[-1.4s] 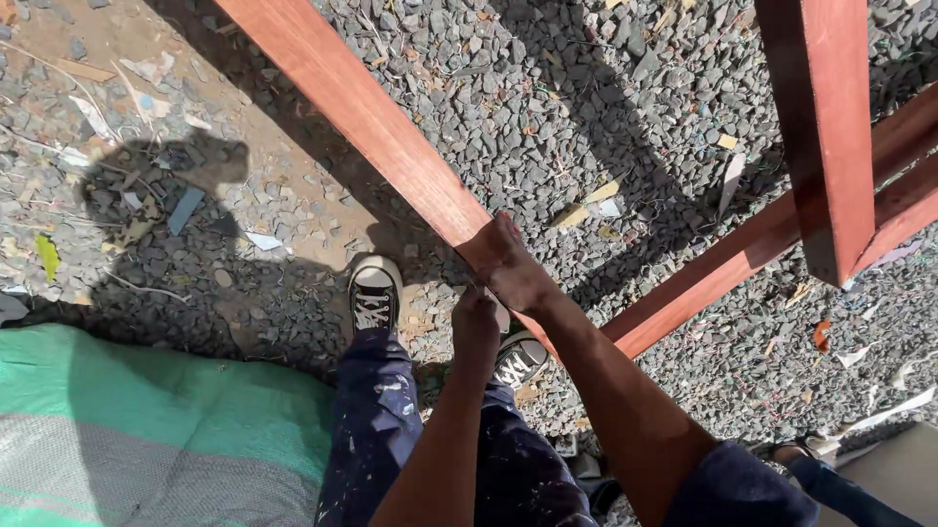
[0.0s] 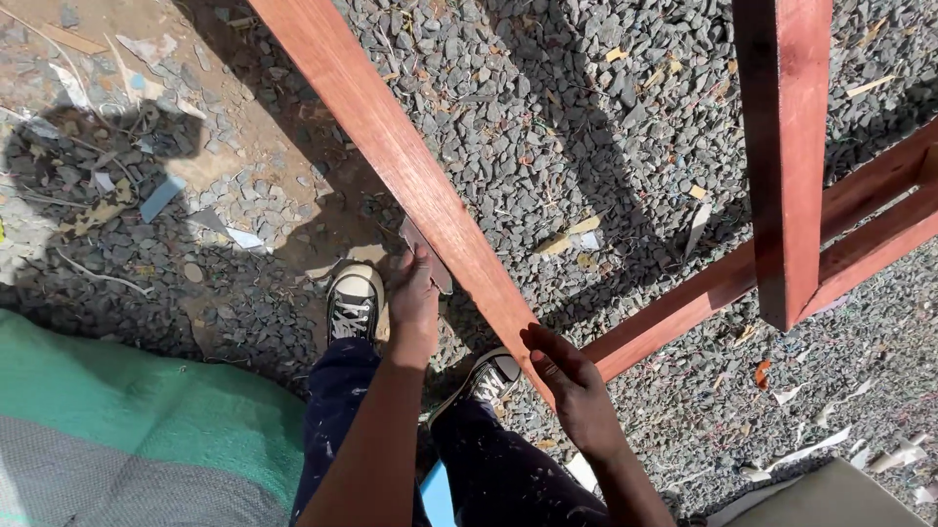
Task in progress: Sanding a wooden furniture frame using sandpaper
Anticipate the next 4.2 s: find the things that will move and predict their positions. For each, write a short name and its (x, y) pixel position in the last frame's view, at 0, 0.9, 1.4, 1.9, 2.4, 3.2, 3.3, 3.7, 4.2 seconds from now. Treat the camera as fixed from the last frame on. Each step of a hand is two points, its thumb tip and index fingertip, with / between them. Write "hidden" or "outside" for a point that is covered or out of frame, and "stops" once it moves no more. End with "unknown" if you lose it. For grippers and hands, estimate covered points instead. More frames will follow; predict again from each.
small piece of sandpaper: (425, 253) (458, 289) (446, 265) (486, 320) (503, 346) (399, 209) (384, 191) hidden hidden
left hand: (425, 252)/(423, 245) (462, 297)/(474, 292) (455, 260)/(445, 247) (485, 313)/(499, 313) (509, 347)/(510, 341) (415, 229)/(421, 222) (399, 208)/(401, 200) (491, 325)/(500, 312) (501, 338)/(515, 335)
right hand: (531, 352)/(522, 327) (490, 250)/(495, 247) (496, 251)/(498, 248) (500, 257)/(491, 250) (503, 270)/(502, 254) (479, 267)/(489, 260) (473, 265)/(485, 260) (473, 273)/(484, 261) (477, 284)/(491, 260)

